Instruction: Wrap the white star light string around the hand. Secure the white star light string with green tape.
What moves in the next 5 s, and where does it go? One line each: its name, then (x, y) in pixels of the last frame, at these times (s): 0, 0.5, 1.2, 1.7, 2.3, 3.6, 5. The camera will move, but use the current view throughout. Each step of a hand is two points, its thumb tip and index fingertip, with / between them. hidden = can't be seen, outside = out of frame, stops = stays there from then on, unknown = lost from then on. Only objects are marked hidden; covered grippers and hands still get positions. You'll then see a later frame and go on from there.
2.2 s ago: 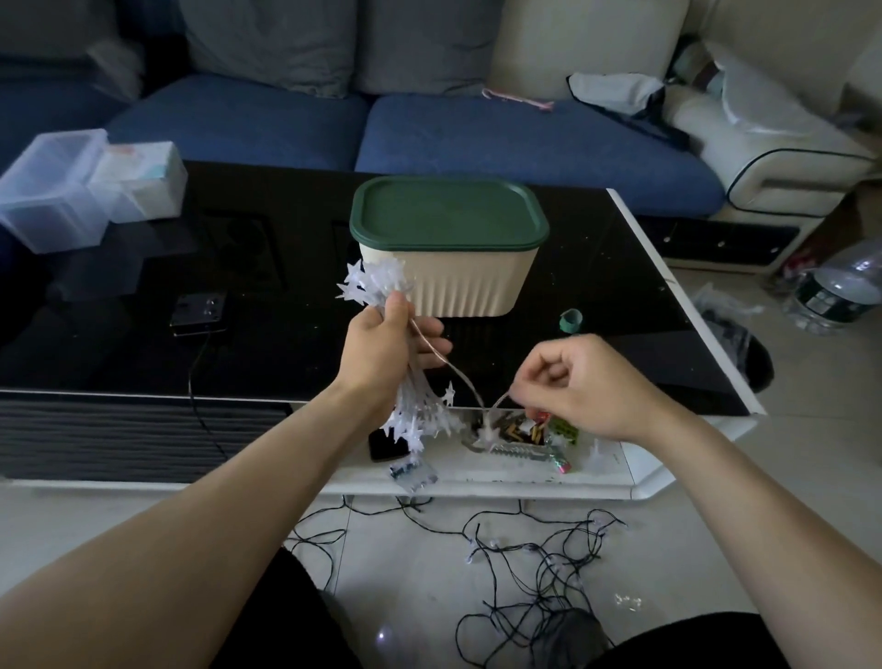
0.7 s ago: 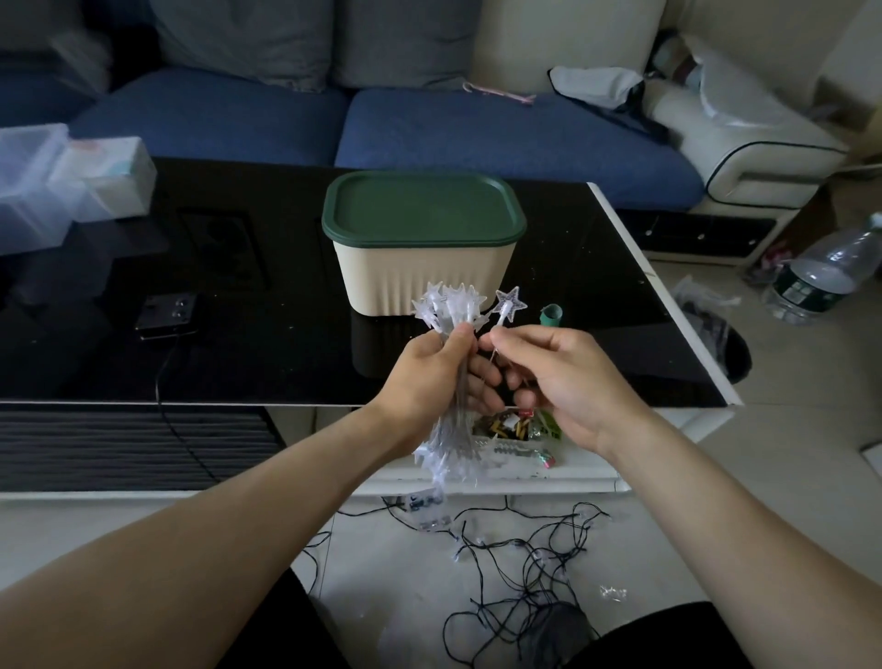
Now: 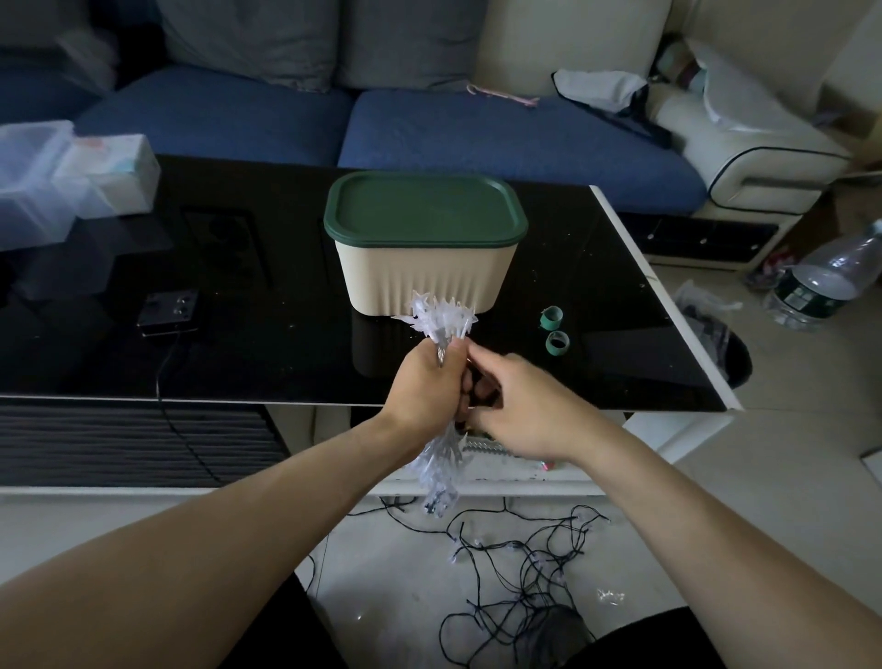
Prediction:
white star light string: (444, 393) (404, 360) (441, 364) (437, 363) (446, 353) (435, 359) (446, 382)
left hand: (459, 338)/(462, 382) (389, 305)/(407, 313) (429, 288)/(456, 312) (412, 300)/(430, 308) (418, 272)/(463, 302) (403, 282)/(426, 286) (452, 329)/(465, 354)
right hand: (464, 408)/(448, 338) (503, 374)/(484, 364) (415, 359)/(428, 368) (436, 357)/(429, 386) (443, 323)/(455, 383) (437, 357)/(443, 393) (549, 348)/(551, 339)

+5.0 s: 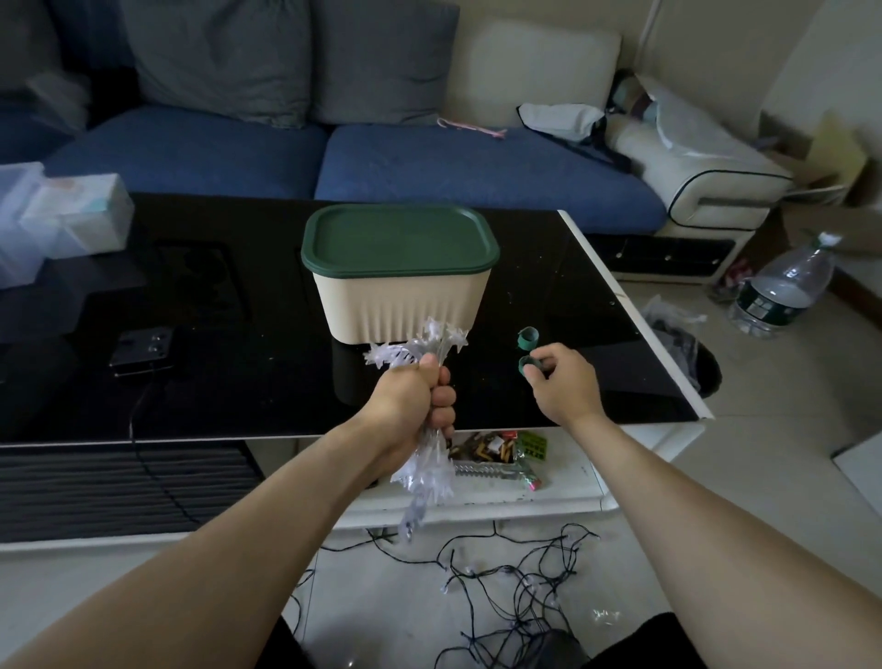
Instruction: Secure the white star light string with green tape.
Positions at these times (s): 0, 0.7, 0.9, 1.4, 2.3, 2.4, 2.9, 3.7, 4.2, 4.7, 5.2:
white star light string: (427, 407) (428, 403) (423, 400) (432, 401) (432, 415) (427, 415) (423, 417) (453, 408) (448, 408) (433, 422) (441, 419)
curled green tape strip: (529, 366) (479, 389) (468, 379) (484, 382) (505, 432) (490, 419) (474, 416) (489, 411) (482, 424) (468, 421) (479, 409)
left hand: (432, 354)/(445, 378) (483, 373)/(467, 398) (469, 383)/(457, 398) (473, 392)/(460, 398) (472, 396)/(467, 410) (460, 394)/(459, 405) (450, 383)/(444, 403) (467, 401)/(473, 403) (467, 415)/(481, 394) (463, 433)/(464, 406) (471, 417)/(475, 415)
right hand: (527, 368)/(529, 358) (476, 374)/(471, 364) (472, 384)/(464, 360) (497, 365)/(484, 369) (476, 397)/(458, 389) (483, 413)/(452, 391) (460, 403)/(454, 402) (469, 399)/(464, 401) (478, 430)/(461, 418) (430, 398)/(432, 414) (449, 383)/(440, 402)

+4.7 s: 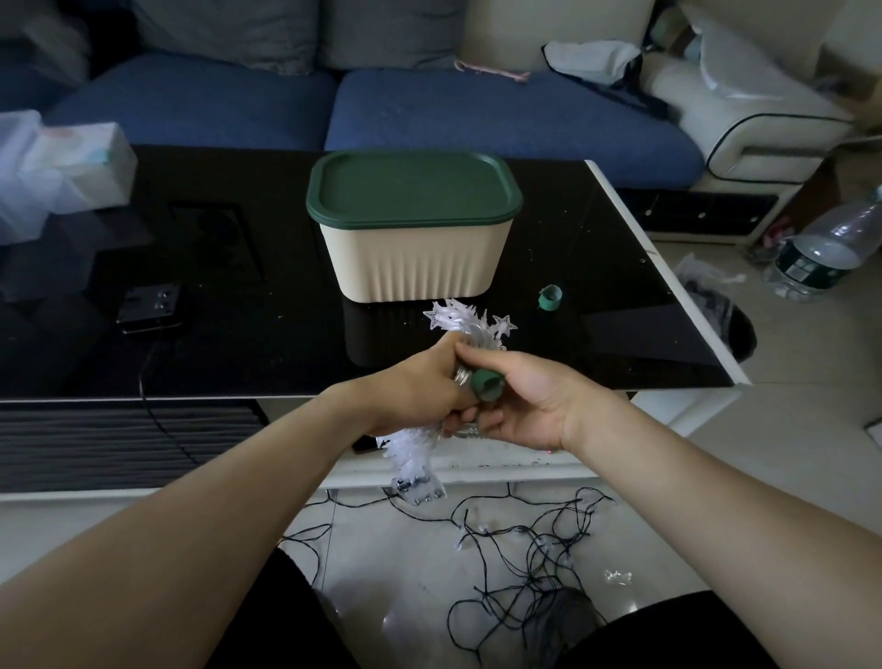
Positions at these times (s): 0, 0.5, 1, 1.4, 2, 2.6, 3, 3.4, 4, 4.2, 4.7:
white star light string: (448, 383) (456, 380) (454, 386) (439, 378) (447, 388) (451, 394) (455, 399) (455, 391) (469, 394) (472, 398) (461, 379)
curled green tape strip: (485, 383) (497, 371) (491, 375) (490, 387) (496, 377) (469, 350) (474, 368) (473, 358) (485, 387) (488, 396) (477, 372)
left hand: (479, 395)/(481, 367) (488, 378)/(492, 377) (480, 344)/(478, 366) (461, 357)/(446, 380) (462, 363)/(471, 382) (467, 385)/(468, 398) (476, 404)/(463, 424) (471, 383)/(489, 383) (476, 390)/(470, 354) (476, 394)/(483, 368) (464, 365)/(470, 361)
right hand: (444, 357)/(446, 375) (465, 342)/(455, 363) (470, 362)/(470, 357) (468, 380)/(468, 378) (477, 356)/(485, 388) (486, 369)/(463, 359) (465, 365)/(461, 351) (466, 353)/(468, 344) (470, 384)/(473, 376) (473, 389)/(471, 384) (487, 347)/(492, 346)

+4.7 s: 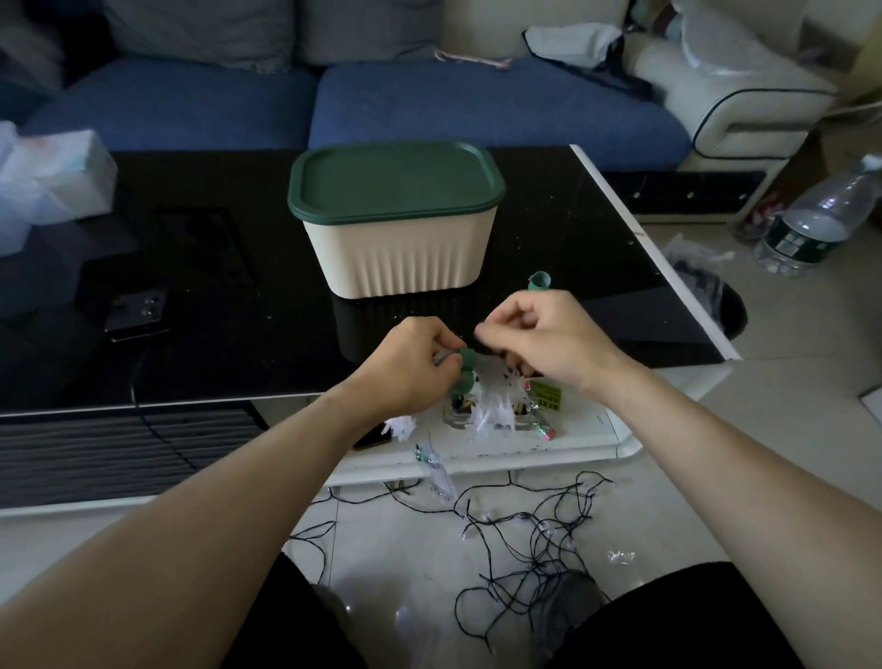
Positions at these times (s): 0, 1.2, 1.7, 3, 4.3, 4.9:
white star light string: (452, 370) (443, 373) (450, 377) (467, 366) (431, 367) (427, 372)
curled green tape strip: (467, 361) (473, 360) (474, 350) (494, 357) (453, 343) hidden
left hand: (454, 355)/(461, 351) (460, 359)/(464, 361) (461, 372)/(462, 371) (478, 363)/(482, 344) (431, 340)/(442, 351) (429, 343)/(446, 357)
right hand: (476, 335)/(481, 334) (497, 350)/(473, 354) (463, 354)/(479, 325) (493, 362)/(472, 341) (447, 363)/(440, 330) (447, 343)/(438, 341)

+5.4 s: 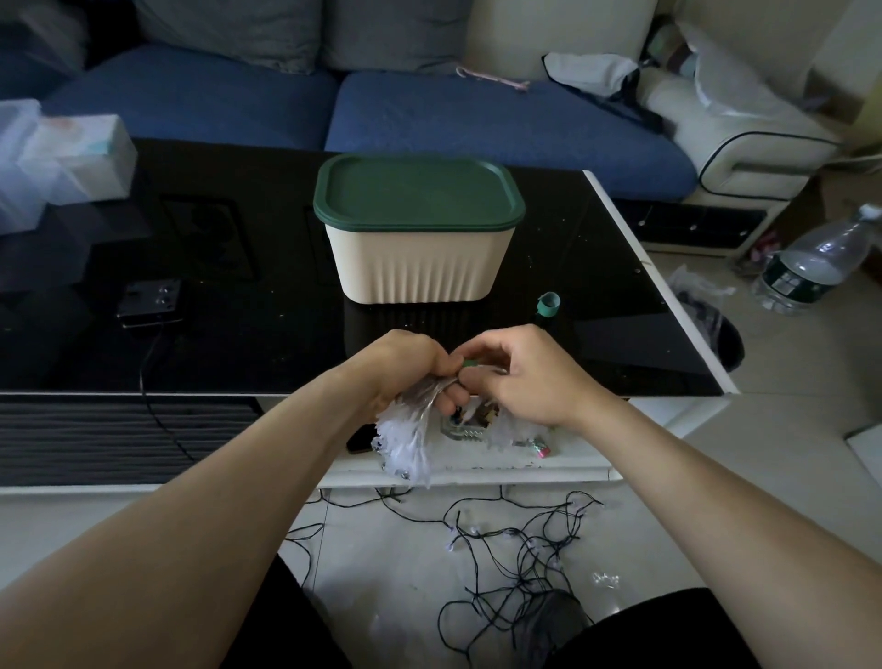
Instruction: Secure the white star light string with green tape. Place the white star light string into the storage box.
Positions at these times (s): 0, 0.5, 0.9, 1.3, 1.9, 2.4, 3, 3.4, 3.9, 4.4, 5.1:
white star light string: (444, 389) (448, 392) (461, 354) (482, 319) (519, 274) (486, 349) (517, 326) (522, 317) (535, 302) (396, 174) (406, 208)
curled green tape strip: hidden hidden (484, 341) (529, 289) (546, 271) (538, 280) (530, 289) (533, 283) (469, 219) (409, 158) (396, 202)
green storage box lid: (419, 192) (419, 192) (419, 192) (419, 192) (419, 192) (419, 192) (419, 192) (421, 187) (417, 138) (255, 226) (267, 255)
left hand: (453, 362)/(461, 382) (451, 363)/(447, 395) (441, 290)/(450, 324) (421, 302)/(454, 326) (465, 405)/(467, 392) (474, 372)/(492, 355) (382, 225)/(360, 184) (394, 219)/(402, 207) (372, 169)/(372, 150) (276, 236)/(254, 227) (260, 274)/(263, 262)
right hand: (461, 372)/(448, 359) (451, 360)/(467, 406) (477, 323)/(496, 365) (520, 273)/(544, 320) (554, 257)/(526, 283) (468, 313)/(486, 356) (532, 272)/(504, 306) (541, 267)/(515, 316) (545, 257)/(532, 282) (402, 167)/(414, 146) (397, 206)/(424, 236)

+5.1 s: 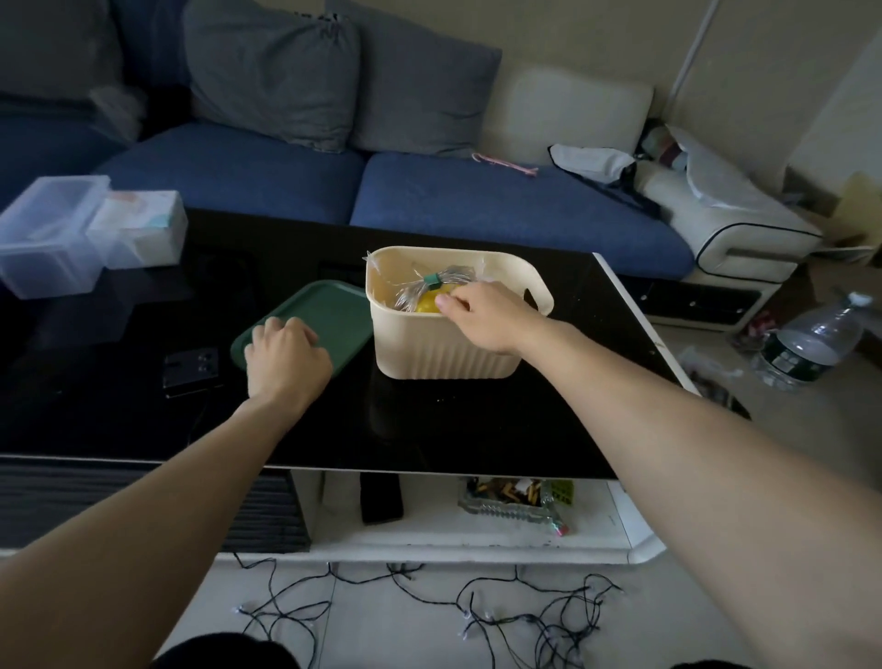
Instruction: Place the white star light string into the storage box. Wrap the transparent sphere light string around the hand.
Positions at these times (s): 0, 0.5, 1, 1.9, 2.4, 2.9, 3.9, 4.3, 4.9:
black-wired sphere light string with black power box: (192, 370) (192, 370) (207, 377) (446, 421) (531, 500) (447, 528) (477, 502) (510, 523) (519, 541)
left hand: (305, 348)/(306, 336) (213, 426)/(198, 427) (268, 387)/(281, 382) (444, 364)/(462, 390) (551, 423)/(553, 443) (544, 432)/(547, 466) (520, 380)/(551, 390) (562, 427)/(536, 414) (562, 446)/(587, 488)
right hand: (441, 295)/(466, 324) (468, 328)/(457, 325) (461, 277)/(445, 269) (457, 401)/(440, 412) (567, 405)/(552, 425) (614, 414)/(609, 429) (540, 482)/(512, 465) (533, 519)/(527, 489) (588, 414)/(633, 443)

